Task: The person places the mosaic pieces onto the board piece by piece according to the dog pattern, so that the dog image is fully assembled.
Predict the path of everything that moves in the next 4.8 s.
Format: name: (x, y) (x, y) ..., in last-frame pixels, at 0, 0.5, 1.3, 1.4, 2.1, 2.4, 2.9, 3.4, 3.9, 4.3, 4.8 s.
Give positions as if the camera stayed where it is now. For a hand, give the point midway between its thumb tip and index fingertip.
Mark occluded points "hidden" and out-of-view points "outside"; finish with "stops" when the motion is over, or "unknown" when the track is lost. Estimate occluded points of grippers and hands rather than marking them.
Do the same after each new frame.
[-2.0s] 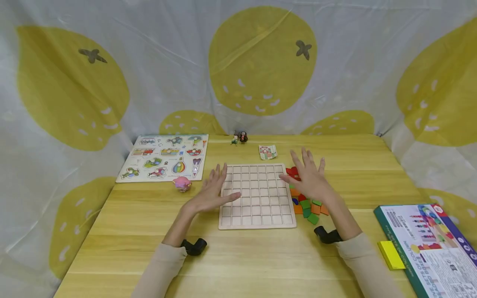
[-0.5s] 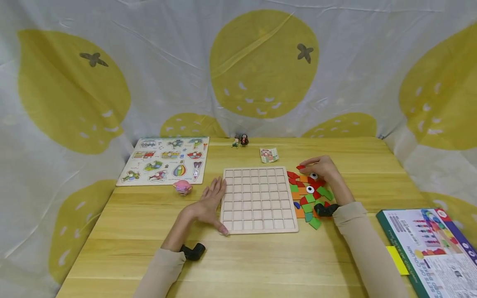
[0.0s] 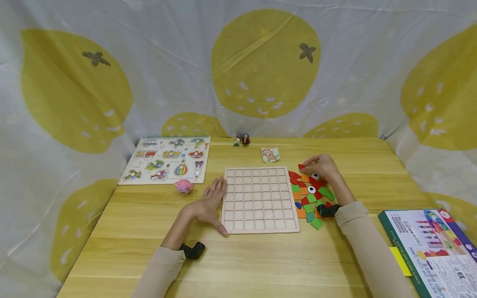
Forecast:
red quarter-circle tile: (301, 166) (280, 164) (255, 172) stops
orange square tile: (305, 178) (305, 178) (305, 178) (305, 178) (305, 178) (305, 178) (305, 174) (270, 172) (247, 172) stops
right hand: (298, 169) (277, 166) (250, 173) (250, 173) (292, 167) (302, 178) (304, 176) (268, 172) (243, 173) (241, 172) (286, 165)

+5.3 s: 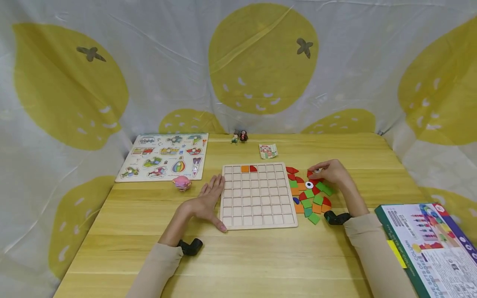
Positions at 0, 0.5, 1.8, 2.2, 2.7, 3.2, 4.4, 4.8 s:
red quarter-circle tile: (310, 174) (304, 172) (237, 169) stops
right hand: (305, 174) (299, 173) (233, 169) (232, 170) (241, 164) (295, 168) (288, 169) (289, 167)

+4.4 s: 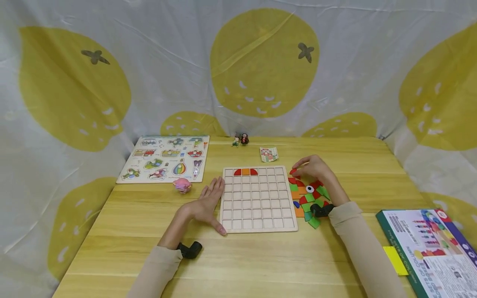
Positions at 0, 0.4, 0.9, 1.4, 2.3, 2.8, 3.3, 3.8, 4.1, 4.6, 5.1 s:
red quarter-circle tile: (294, 172) (295, 170) (292, 167) (234, 179) (228, 180) stops
green square tile: (294, 188) (294, 188) (294, 188) (294, 188) (294, 188) (294, 188) (294, 187) (295, 183) (295, 183) (266, 179) (229, 187)
right hand: (289, 172) (289, 170) (287, 169) (232, 178) (224, 180) (281, 172) (291, 186) (291, 184) (292, 185) (262, 182) (226, 189)

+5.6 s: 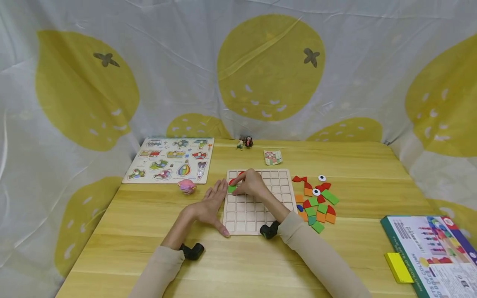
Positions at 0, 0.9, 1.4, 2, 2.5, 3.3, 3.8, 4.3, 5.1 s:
red quarter-circle tile: (297, 179) (297, 179) (298, 179) (283, 181) (233, 198) stops
right hand: (227, 190) (297, 178) (292, 180) (278, 182) (228, 199) (225, 198) (246, 185) (316, 177) (312, 177)

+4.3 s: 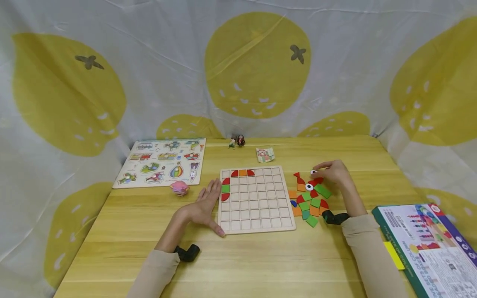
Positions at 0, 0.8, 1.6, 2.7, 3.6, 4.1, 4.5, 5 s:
round white eye tile: (314, 172) (308, 172) (235, 180) stops
small red triangle tile: (297, 175) (297, 175) (297, 175) (297, 175) (297, 175) (292, 174) (273, 172) (244, 180)
right hand: (308, 172) (304, 172) (230, 182) (228, 181) (300, 178) (287, 175) (269, 174) (239, 181)

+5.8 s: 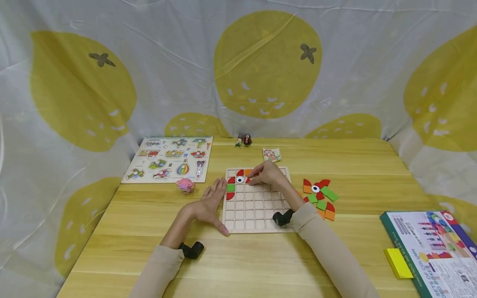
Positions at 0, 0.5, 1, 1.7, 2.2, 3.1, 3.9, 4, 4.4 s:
red quarter-circle tile: (306, 182) (306, 182) (301, 180) (298, 182) (298, 179) (239, 188) stops
right hand: (244, 180) (300, 178) (297, 180) (296, 182) (294, 179) (236, 189) (278, 181) (292, 183) (321, 183)

